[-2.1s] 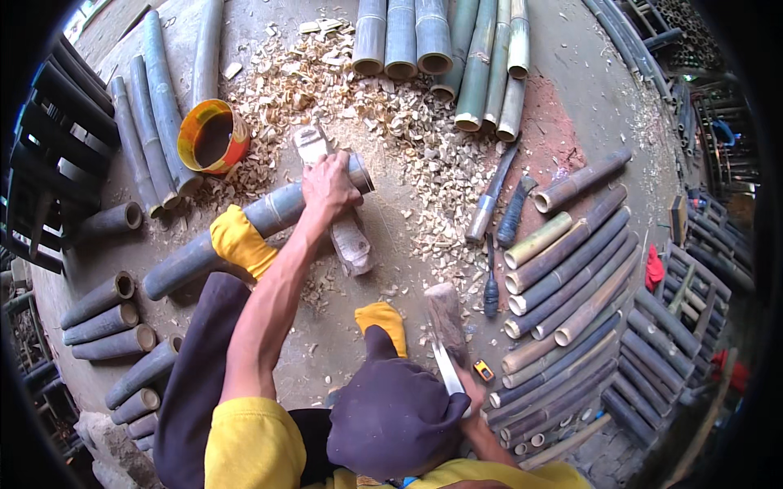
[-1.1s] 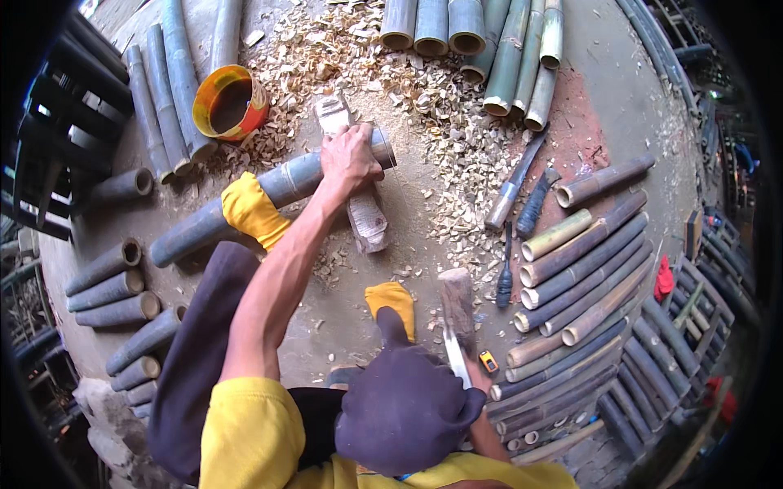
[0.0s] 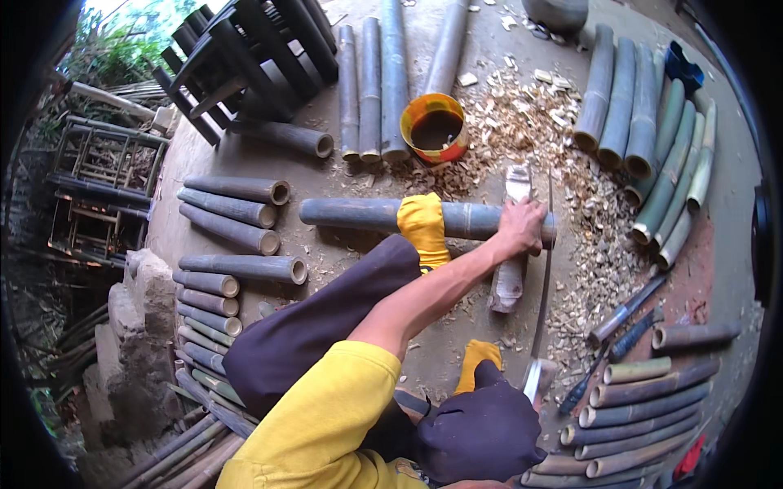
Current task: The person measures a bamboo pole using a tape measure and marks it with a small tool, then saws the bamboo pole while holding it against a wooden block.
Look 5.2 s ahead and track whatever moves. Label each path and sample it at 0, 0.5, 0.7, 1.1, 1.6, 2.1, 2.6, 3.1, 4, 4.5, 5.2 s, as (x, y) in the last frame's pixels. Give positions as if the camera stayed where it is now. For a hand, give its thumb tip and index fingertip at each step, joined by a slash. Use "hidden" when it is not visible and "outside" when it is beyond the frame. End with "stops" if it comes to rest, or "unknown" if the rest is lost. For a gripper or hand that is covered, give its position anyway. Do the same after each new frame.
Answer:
hand saw with white handle: (541, 315) (548, 316) (554, 229) (562, 295) (548, 330) (543, 339) (540, 321) (553, 323) (630, 466) (643, 427) (643, 427)
blue-gray bamboo pole: (426, 218) (432, 217) (427, 216) (441, 208) (449, 218) (446, 215) hidden hidden (441, 217) stops
small bamboo ring offcut: hidden hidden hidden hidden hidden hidden hidden hidden (565, 184) (565, 184) (607, 25)
left hand: (534, 244)/(539, 216) (541, 245)/(546, 217) (534, 244)/(540, 216) (544, 245)/(550, 216) (532, 242)/(539, 215) (532, 240)/(537, 215) (536, 239)/(541, 213) (538, 241)/(546, 213) (375, 214)/(389, 193) (414, 246)/(420, 247) (390, 215)/(405, 217)
right hand: (541, 332)/(550, 319) (548, 315)/(555, 309) (541, 301)/(548, 296) (547, 311)/(554, 307) (519, 388)/(534, 375) (516, 393)/(533, 379) (542, 324)/(550, 315) (537, 343)/(543, 339) (574, 478)/(585, 478) (567, 233)/(565, 215) (584, 38)/(599, 30)

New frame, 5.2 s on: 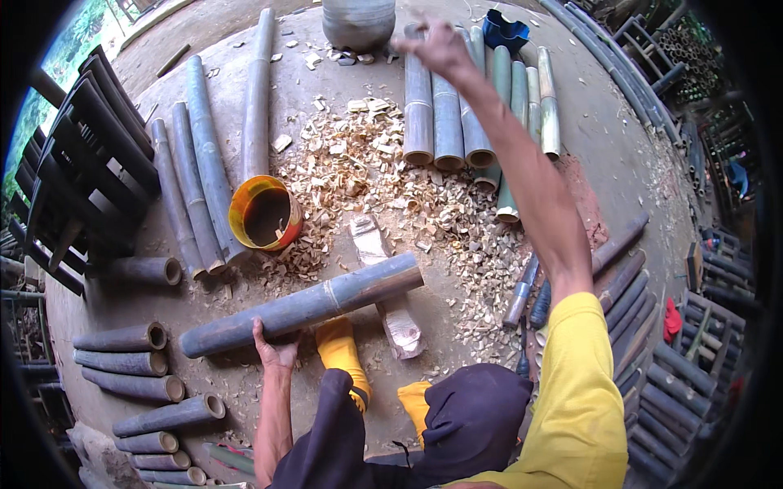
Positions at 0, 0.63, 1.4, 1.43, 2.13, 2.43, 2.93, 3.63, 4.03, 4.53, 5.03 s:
blue-gray bamboo pole: (302, 307) (354, 231) (431, 112) (431, 116) (427, 113) stops
dark gray bamboo pole: (137, 270) (137, 270) (137, 270) (137, 270) (137, 270) (133, 275) (147, 321) (346, 302) (344, 318) (347, 296) (345, 309)
notched wooden block: (388, 293) (388, 293) (388, 293) (388, 293) (388, 293) (388, 293) (388, 293) (388, 293) (388, 293) (400, 292) (399, 312)
left hand: (255, 322)/(270, 311) (343, 299)/(330, 252) (315, 344)/(308, 330) (308, 347)/(299, 333) (261, 393)/(248, 394) (265, 392)/(247, 393) (263, 391)/(248, 392) (261, 383)/(248, 378) (342, 336)/(340, 296) (330, 321)/(327, 281) (309, 341)/(299, 302)
right hand: (388, 57)/(405, 38) (407, 378)/(423, 328) (432, 182)/(435, 157) (428, 198)/(427, 173) (196, 290)/(185, 271) (175, 266)/(162, 237) (214, 321)/(203, 285) (513, 281)/(485, 252) (497, 262)/(478, 234) (409, 347)/(433, 317) (458, 372)/(474, 348)

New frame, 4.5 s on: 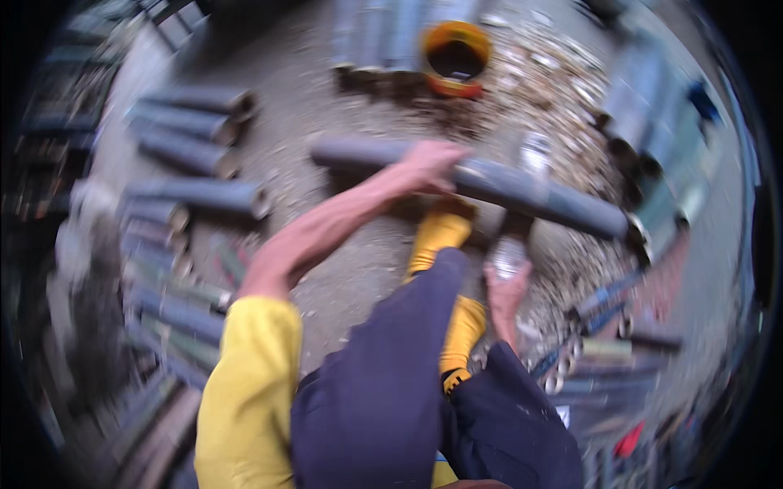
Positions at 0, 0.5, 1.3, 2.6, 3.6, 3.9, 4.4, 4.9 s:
dark gray bamboo pole: (477, 178) (457, 190) (457, 185) (445, 186) (485, 203) stops
notched wooden block: (521, 210) (510, 227) stops
yellow tape measure: hidden (505, 414) hidden (495, 231) (612, 252) (616, 248) (623, 241) (623, 244)
small knife with dark wrapped handle: (602, 318) (602, 318) (602, 318) (602, 318) (602, 318) (604, 308) (599, 345) (556, 274)
left hand: (439, 192)/(461, 154) (405, 197)/(422, 155) (409, 193)/(427, 149) (272, 146)/(277, 147) (556, 225)/(577, 218) (556, 227)/(582, 230) stops
right hand: (485, 266)/(520, 255) (507, 319)/(534, 308) (479, 414)/(493, 411) (488, 253)/(494, 223) (590, 253)/(606, 231) (597, 306)/(617, 303) (601, 338)/(617, 334) (547, 291)/(560, 278)

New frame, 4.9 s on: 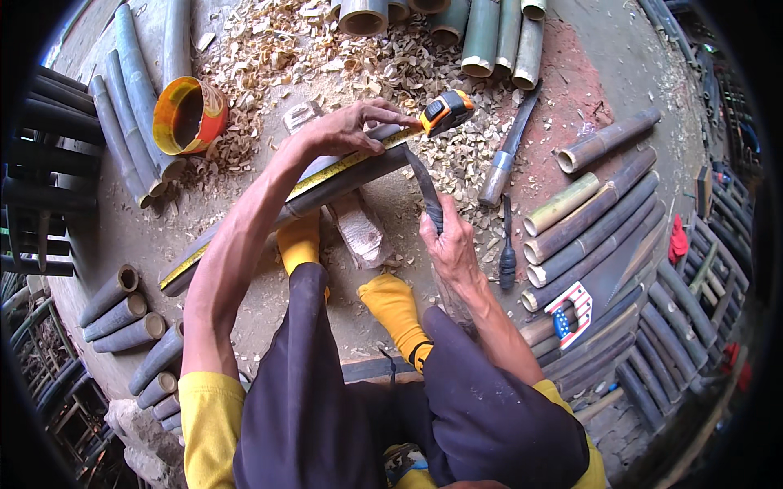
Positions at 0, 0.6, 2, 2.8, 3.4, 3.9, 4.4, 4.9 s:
dark gray bamboo pole: (291, 199) (293, 200) (278, 210) (267, 212) (255, 211) (257, 213) (234, 226) (234, 226)
yellow tape measure: (447, 111) (449, 112) (444, 144) (400, 245) (459, 236) stops
small knife with dark wrapped handle: (427, 192) (427, 191) (545, 153) stops
left hand: (382, 161)/(418, 124) (383, 160)/(420, 124) (363, 177)/(376, 135) (305, 239)/(290, 189) (248, 241)/(238, 192) (248, 244)/(235, 200) (222, 213)/(226, 160) (305, 201)/(305, 129)
right hand: (428, 218)/(433, 194) (426, 215)/(432, 193) (456, 150)/(443, 127) (407, 258)/(415, 236) (472, 267)/(488, 248) (461, 369)/(473, 355) (523, 345)/(546, 334) (557, 321)/(580, 304)

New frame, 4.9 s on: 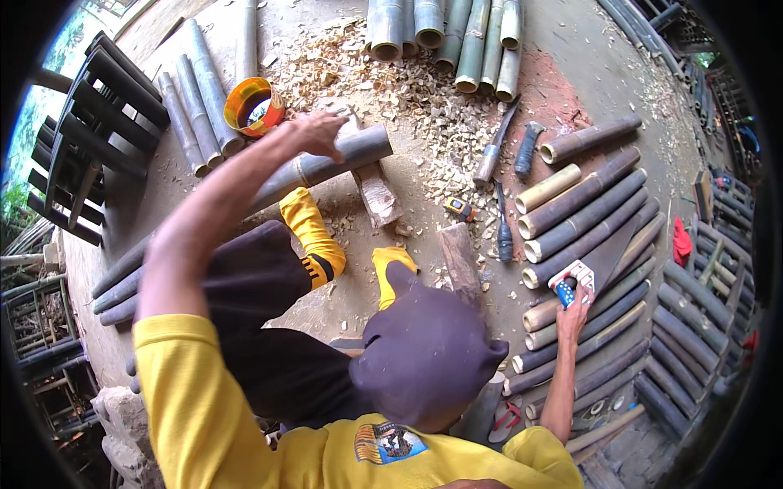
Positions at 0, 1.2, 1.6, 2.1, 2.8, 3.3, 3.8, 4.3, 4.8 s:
hand saw with white handle: (604, 259) (448, 180) (412, 181) (413, 197) (415, 201) (407, 167) (400, 147) (391, 134) (384, 135)
left hand: (342, 167)/(347, 121) (386, 137)/(375, 125) (389, 135)/(377, 130) (388, 138)/(375, 131) (384, 166)/(375, 135) (381, 164)/(373, 135) stops
right hand: (562, 307)/(581, 285) (467, 269)/(486, 242) (435, 262)/(446, 229) (439, 284)/(449, 257) (440, 279)/(447, 257) (430, 249)/(435, 228) (426, 229)/(429, 211) (417, 216)/(420, 202) (418, 212)/(421, 197)

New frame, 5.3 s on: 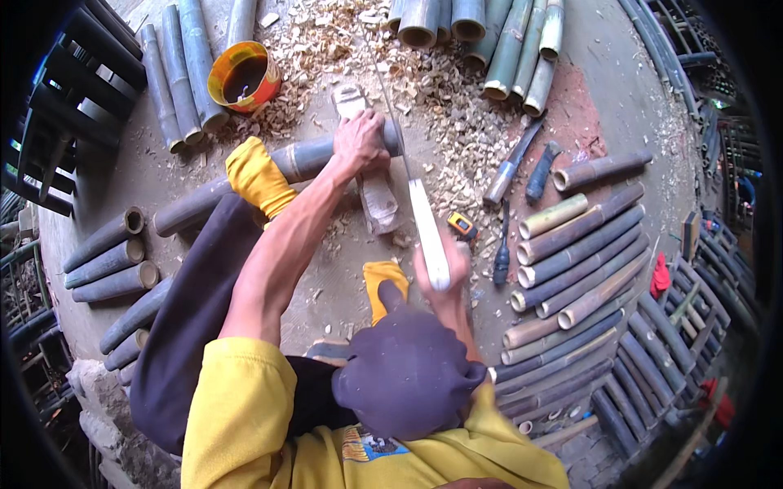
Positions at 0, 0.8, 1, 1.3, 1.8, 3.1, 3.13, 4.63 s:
hand saw with white handle: (405, 156) (407, 158) (421, 220) (403, 124) (405, 131) (422, 257) (420, 228) (425, 236)
right hand: (423, 249)/(432, 224) (428, 259)/(435, 234) (433, 283)/(443, 262) (425, 227)/(429, 212) (415, 230)/(421, 215) (437, 288)/(445, 268) (434, 288)/(441, 266) (436, 304)/(443, 294)

